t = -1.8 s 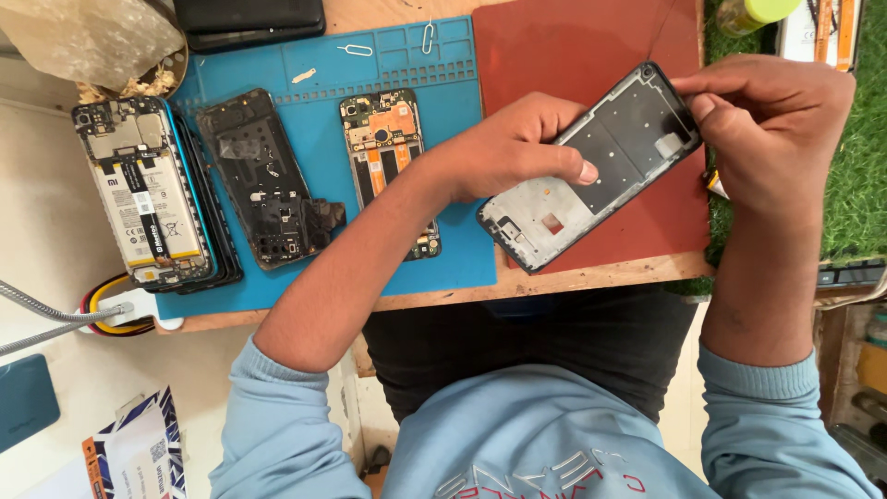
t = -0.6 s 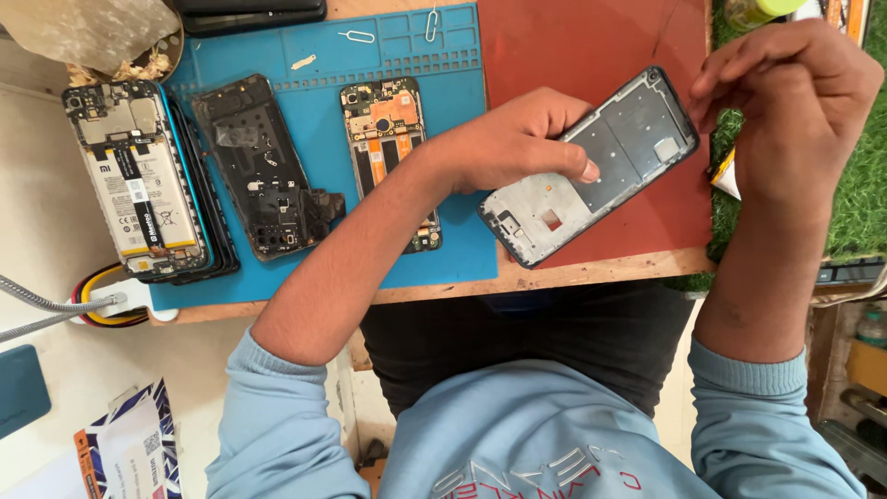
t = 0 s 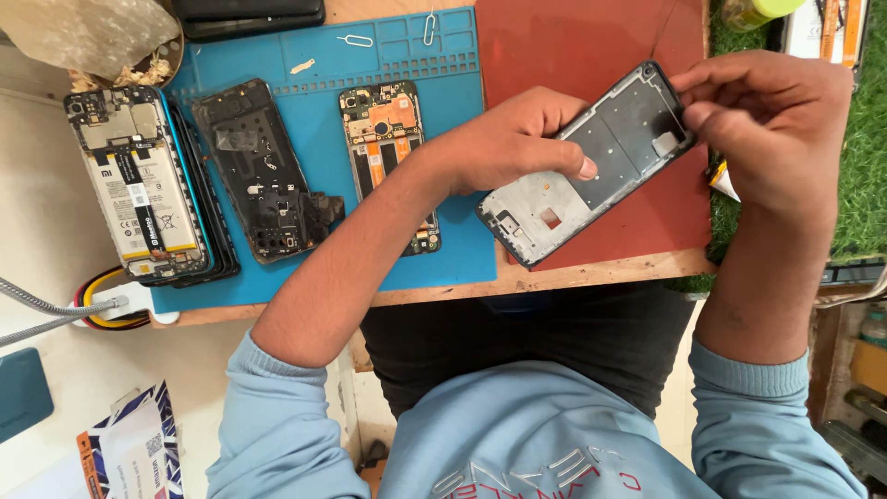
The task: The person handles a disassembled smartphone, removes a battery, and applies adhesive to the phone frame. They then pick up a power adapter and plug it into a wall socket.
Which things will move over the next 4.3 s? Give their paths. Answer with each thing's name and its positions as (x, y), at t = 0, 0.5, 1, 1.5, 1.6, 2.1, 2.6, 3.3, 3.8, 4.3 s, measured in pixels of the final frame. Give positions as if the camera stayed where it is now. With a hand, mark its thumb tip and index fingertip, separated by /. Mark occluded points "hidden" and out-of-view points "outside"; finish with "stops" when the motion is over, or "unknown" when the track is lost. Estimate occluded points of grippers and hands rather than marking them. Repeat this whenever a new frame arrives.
black and silver phone frame: (590, 166) (596, 165) (612, 147) (612, 144) (612, 144) (613, 137) (624, 126) (625, 125) (586, 93) (623, 75)
left hand: (590, 172)/(599, 166) (593, 170)/(610, 160) (580, 150)/(612, 137) (577, 151)/(608, 136) (583, 144)/(612, 138) (554, 45)/(620, 90) (560, 45)/(631, 59) (559, 43)/(624, 55) (537, 24)/(574, 70) (569, 51)/(605, 56)
right hand: (686, 102)/(684, 84) (755, 71)/(722, 75) (815, 51)/(788, 65) (824, 54)/(789, 70) (826, 56)/(789, 73) (832, 61)/(789, 79) (782, 66)/(743, 88) (806, 83)/(761, 101) (681, 128)/(674, 112) (668, 84)/(685, 35)

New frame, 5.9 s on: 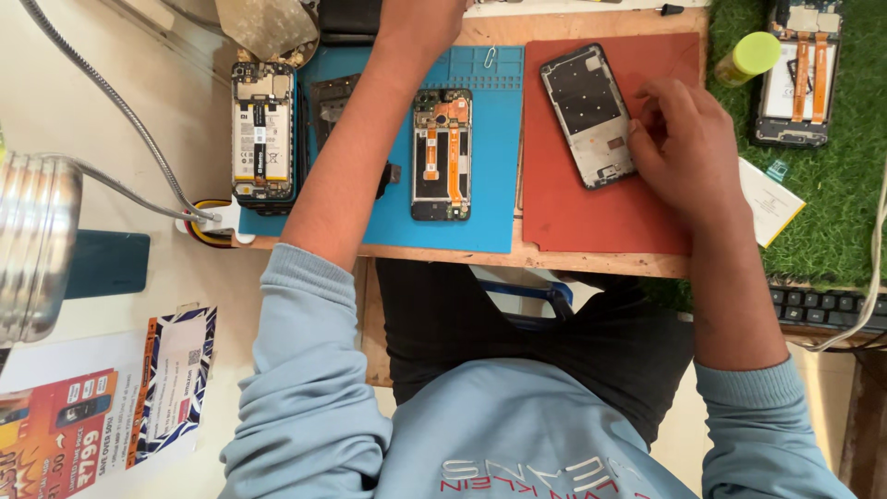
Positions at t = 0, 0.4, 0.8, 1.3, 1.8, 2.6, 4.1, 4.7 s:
white and green adhesive tube: hidden hidden hidden (456, 3) (616, 271) (573, 287) (612, 272) (617, 266)
small white tube cap: hidden hidden hidden hidden (651, 216) (575, 249) hidden hidden
right hand: (637, 124)/(646, 102) (643, 120)/(649, 98) (643, 120)/(650, 92) (634, 119)/(653, 90) (568, 300)/(576, 265) (540, 309)/(558, 282) (595, 284)/(596, 257) (595, 271)/(618, 236)

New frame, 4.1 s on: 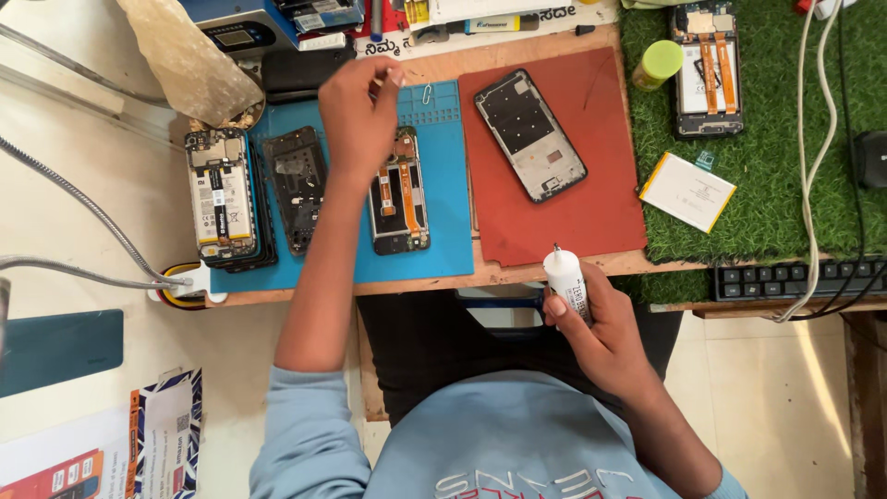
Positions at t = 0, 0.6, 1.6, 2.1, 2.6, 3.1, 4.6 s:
left hand: (400, 72)/(397, 66) (383, 68)/(381, 54) (545, 260)/(548, 250) (534, 249)/(536, 247) (520, 241)/(526, 237) (490, 214)/(495, 214) (527, 265)/(527, 256)
right hand: (552, 299)/(551, 273) (553, 285)/(568, 249) (548, 300)/(555, 263) (544, 302)/(555, 260) (543, 298)/(552, 259) (551, 295)/(554, 264) (546, 293)/(569, 257)

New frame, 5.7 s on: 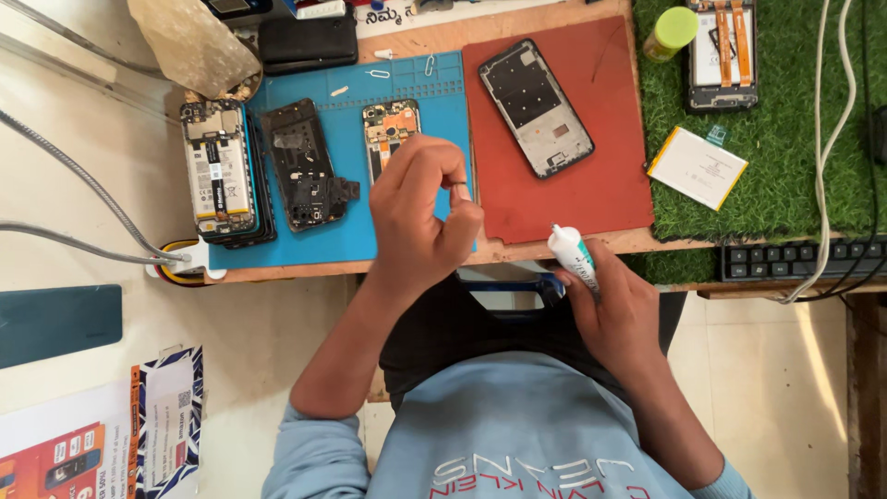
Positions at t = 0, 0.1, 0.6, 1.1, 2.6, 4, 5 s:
black and silver phone frame: (535, 108) (535, 108) (535, 108) (535, 108) (543, 122) (553, 96) (585, 111)
white and green adhesive tube: (575, 258) (581, 256) (591, 268) (619, 260) (638, 247) (664, 197) (629, 159)
left hand: (459, 190)/(459, 177) (463, 203)/(467, 192) (376, 317)/(377, 316) (348, 368)/(342, 372) (538, 102)/(521, 47) (510, 119)/(523, 70) (514, 135)/(527, 96)
right hand: (560, 271)/(581, 238) (564, 270)/(585, 237) (571, 278)/(586, 239) (606, 282)/(599, 239) (628, 267)/(643, 221) (684, 239)/(727, 182) (699, 191)/(651, 182)

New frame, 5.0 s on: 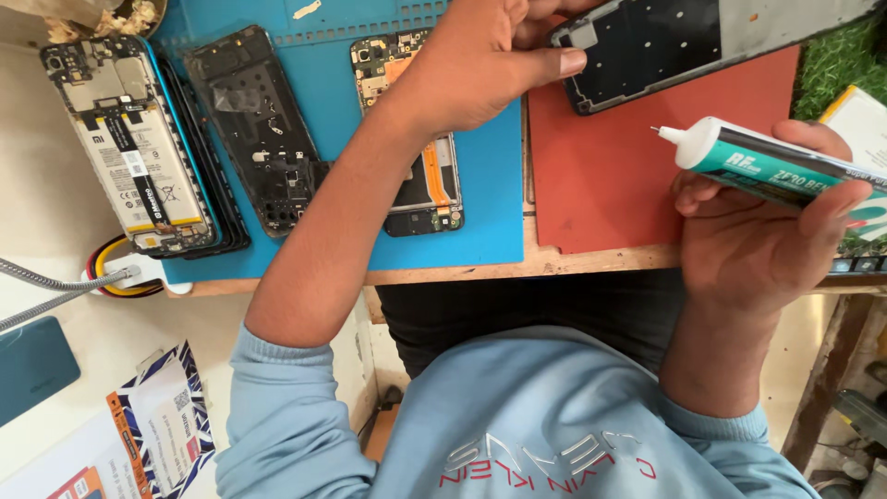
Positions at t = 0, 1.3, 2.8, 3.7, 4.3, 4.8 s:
black and silver phone frame: (707, 35) (672, 40) (628, 56) (610, 79) stops
white and green adhesive tube: (783, 169) (751, 180) (697, 147) (685, 188) stops
left hand: (573, 64)/outside (578, 58)/(554, 55) (572, 61)/(577, 6) (453, 349)/(446, 352) (267, 188)/(230, 177) (268, 238)/(266, 228)
right hand: (858, 207)/(772, 167) (762, 196)/(766, 159) (709, 211)/(685, 140) (644, 315)/(670, 308) (532, 380)/(549, 350) (557, 377)/(575, 348)

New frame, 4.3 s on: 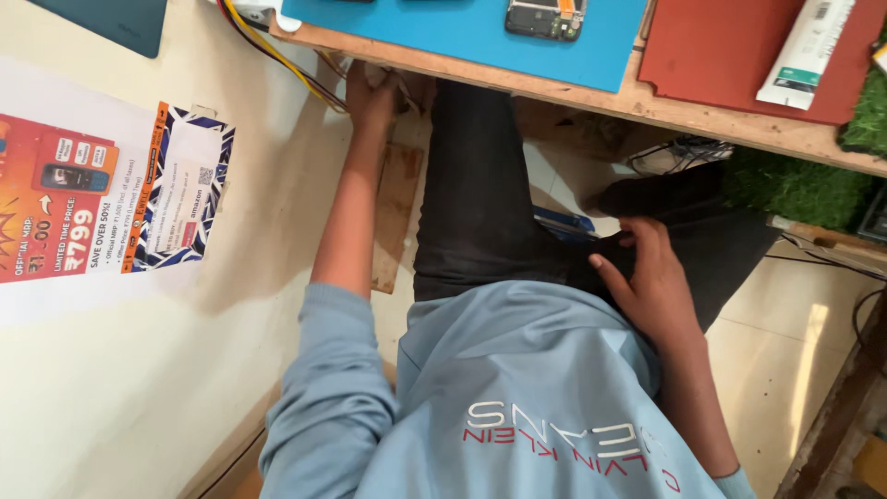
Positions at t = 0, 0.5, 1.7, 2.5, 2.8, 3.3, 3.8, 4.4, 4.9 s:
black USB cable: hidden (362, 97) (541, 186) (591, 194) (590, 208) (589, 206) (619, 175) (686, 219) (657, 162)
left hand: (397, 66)/(369, 50) (373, 109)/(371, 106) (373, 88)/(381, 91) (441, 66)/outside unknown
right hand: (594, 262)/(626, 221) (617, 270)/(648, 234) (673, 250)/(667, 235) (636, 228)/(632, 213) (620, 232)/(619, 218) (620, 228)/(616, 215) (656, 214)/(665, 202) (666, 233)/(680, 211) (786, 285)/(777, 292)

